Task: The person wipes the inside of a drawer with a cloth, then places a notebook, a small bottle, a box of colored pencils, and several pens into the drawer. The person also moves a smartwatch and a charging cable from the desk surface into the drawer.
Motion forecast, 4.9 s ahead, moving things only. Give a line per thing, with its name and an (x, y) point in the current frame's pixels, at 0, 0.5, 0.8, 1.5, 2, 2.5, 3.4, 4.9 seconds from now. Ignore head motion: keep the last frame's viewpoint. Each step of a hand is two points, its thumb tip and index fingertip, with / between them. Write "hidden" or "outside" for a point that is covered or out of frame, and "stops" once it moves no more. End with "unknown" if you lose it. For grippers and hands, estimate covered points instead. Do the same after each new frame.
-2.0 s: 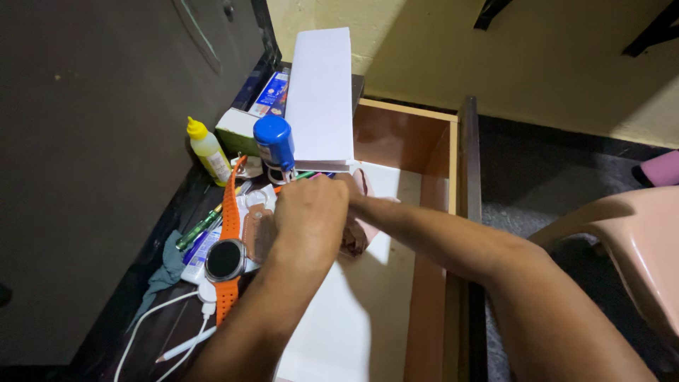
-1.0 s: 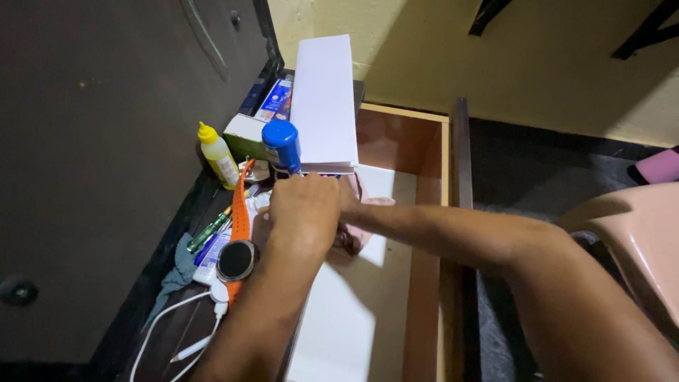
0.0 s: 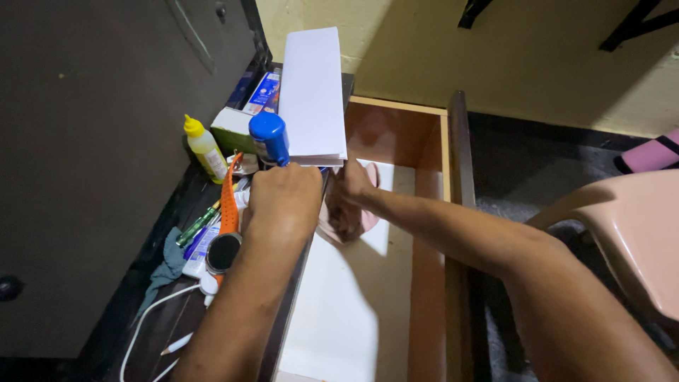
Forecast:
pink cloth: (352, 212) (367, 202) (357, 214) (354, 216) (351, 226) (339, 251) (391, 225) (370, 282)
left hand: (300, 190)/(304, 194) (305, 191)/(305, 192) (307, 188)/(309, 192) (310, 189)/(311, 192) (294, 228)/(295, 231) (293, 222)/(295, 231) (292, 228)/(293, 236) (295, 228)/(299, 235)
right hand: (332, 172)/(335, 160) (306, 215)/(304, 198) (315, 180)/(316, 163) (301, 268)/(294, 246) (308, 226)/(313, 209) (297, 337)/(278, 321) (378, 154)/(377, 159) (313, 271)/(315, 262)

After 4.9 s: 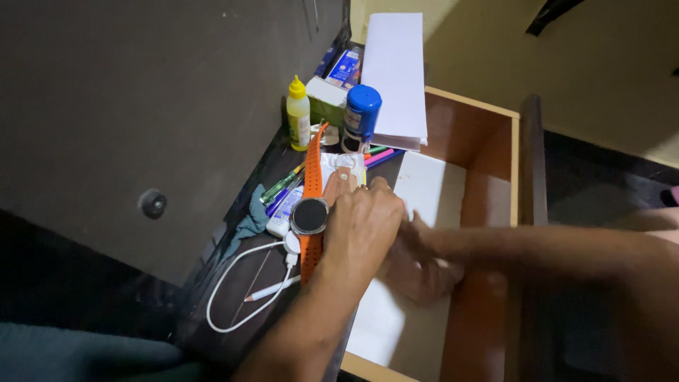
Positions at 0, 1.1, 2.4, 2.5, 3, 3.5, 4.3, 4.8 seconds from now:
pink cloth: (422, 271) (418, 275) (423, 189) (425, 192) (417, 251) (427, 239) (428, 274) (429, 290)
right hand: (368, 252)/(367, 244) (404, 234)/(413, 217) (409, 260)/(411, 258) (410, 276)/(412, 275) (384, 352)/(384, 355) (375, 206)/(378, 206) (373, 315)/(368, 330) (382, 344)/(385, 359)

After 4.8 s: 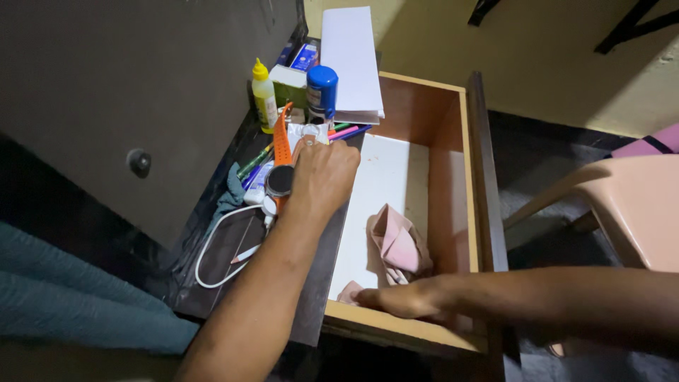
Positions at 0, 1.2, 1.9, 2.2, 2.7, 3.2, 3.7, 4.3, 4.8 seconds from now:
pink cloth: (398, 246) (397, 257) (384, 251) (379, 246) (383, 256) (384, 269) (385, 263) (490, 210) outside
left hand: (342, 161)/(343, 167) (354, 170)/(353, 173) (349, 324)/(352, 301) (350, 326)/(348, 308) (354, 330)/(353, 305) (357, 332)/(351, 311) (351, 325)/(342, 313) (398, 306)/(369, 278) (444, 286)/(420, 258)
right hand: (361, 297)/(367, 315) (420, 313)/(391, 307) (389, 310)/(369, 304) (335, 293)/(337, 288) (375, 302)/(375, 299) (397, 312)/(385, 291) (398, 338)/(351, 283) (569, 143)/(558, 137) outside

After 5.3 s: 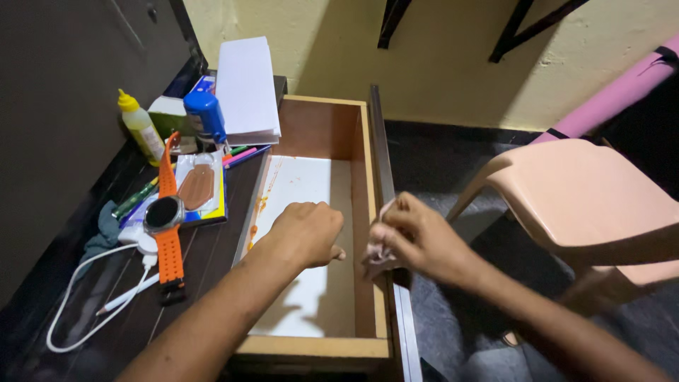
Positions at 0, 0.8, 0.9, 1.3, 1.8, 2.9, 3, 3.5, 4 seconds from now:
pink cloth: (382, 253) (361, 121) (356, 122) (375, 154) (378, 217) (466, 239) (493, 236) (585, 197) (413, 299)
left hand: (340, 259)/(320, 237) (366, 269)/(355, 210) (366, 277)/(355, 210) (368, 274)/(356, 207) (354, 239)/(349, 210) (431, 273)/(437, 235) (430, 273)/(425, 256) (493, 254)/(493, 238) (465, 209)/(457, 197)
right hand: (375, 236)/(383, 229) (361, 112)/(372, 105) (359, 109)/(370, 102) (359, 140)/(374, 137) (367, 202)/(378, 203) (487, 221)/(487, 212) (524, 213)/(525, 206) (578, 177)/(607, 170) (495, 177)/(492, 173)

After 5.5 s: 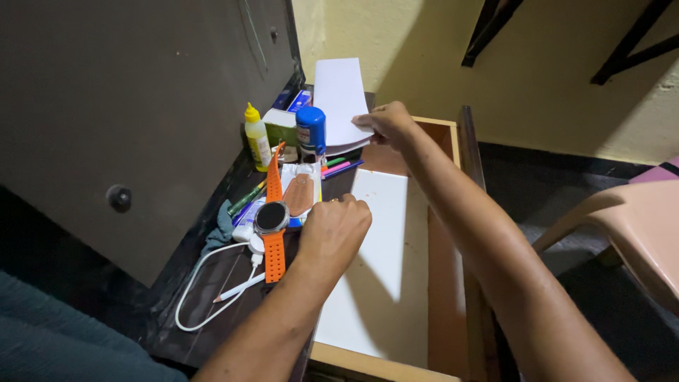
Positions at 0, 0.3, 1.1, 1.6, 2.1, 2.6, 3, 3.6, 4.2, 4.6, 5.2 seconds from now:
folded white paper notebook: (343, 104) (352, 104) (437, 146) (431, 150) (361, 101) (318, 92) (367, 99) (408, 133) (414, 153) (426, 179) (447, 193)
left hand: (347, 217)/(349, 218) (345, 218)/(347, 219) (371, 217)/(372, 160) (395, 247)/(404, 168) (334, 155)/(362, 123) (296, 150)/(314, 104) (325, 171)/(360, 128) (363, 180)/(406, 152) (368, 193)/(412, 168) (380, 215)/(423, 191) (374, 270)/(383, 239)
right hand: (353, 119)/(362, 123) (370, 110)/(367, 114) (458, 177)/(474, 132) (446, 182)/(475, 124) (407, 126)/(399, 116) (325, 118)/(314, 95) (391, 94)/(407, 76) (391, 146)/(391, 150) (395, 153)/(393, 160) (473, 105)/(441, 128) (457, 165)/(483, 107)

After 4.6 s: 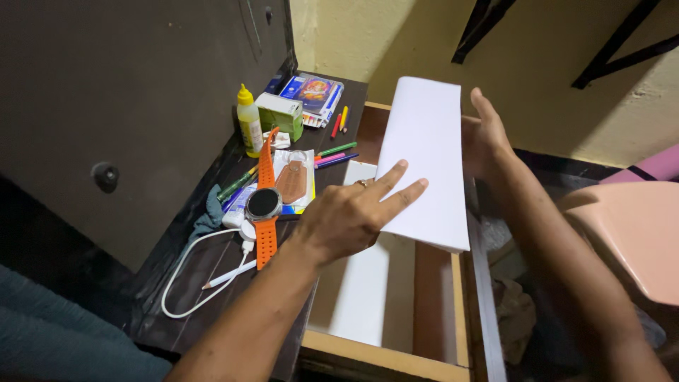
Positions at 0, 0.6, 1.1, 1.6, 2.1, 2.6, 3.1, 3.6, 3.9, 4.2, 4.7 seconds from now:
folded white paper notebook: (424, 164) (437, 183) (424, 198) (406, 209) (411, 214) (413, 223) (413, 224) (412, 226) (411, 228) (412, 221) (419, 225)
small bottle with blue cap: (398, 167) (398, 167) (398, 167) (398, 167) (398, 167) (398, 167) (410, 168) (407, 162) (407, 163) (404, 162) (420, 164)
left hand: (376, 201)/(420, 177) (367, 257)/(376, 226) (368, 255)/(367, 235) (358, 237)/(361, 231) (381, 193)/(377, 184) (398, 190)/(397, 186) (406, 193)/(405, 190) (404, 192)/(403, 187) (404, 191)/(401, 186) (396, 187)/(391, 180) (390, 127)/(387, 124)
right hand: (466, 95)/(434, 119) (448, 155)/(476, 98) (431, 144)/(431, 140) (422, 162)/(424, 159) (428, 145)/(426, 140) (432, 149)/(422, 150) (429, 150)/(421, 150) (429, 149)/(422, 149) (430, 149)/(422, 149) (427, 149)/(420, 150) (418, 159)/(414, 153)

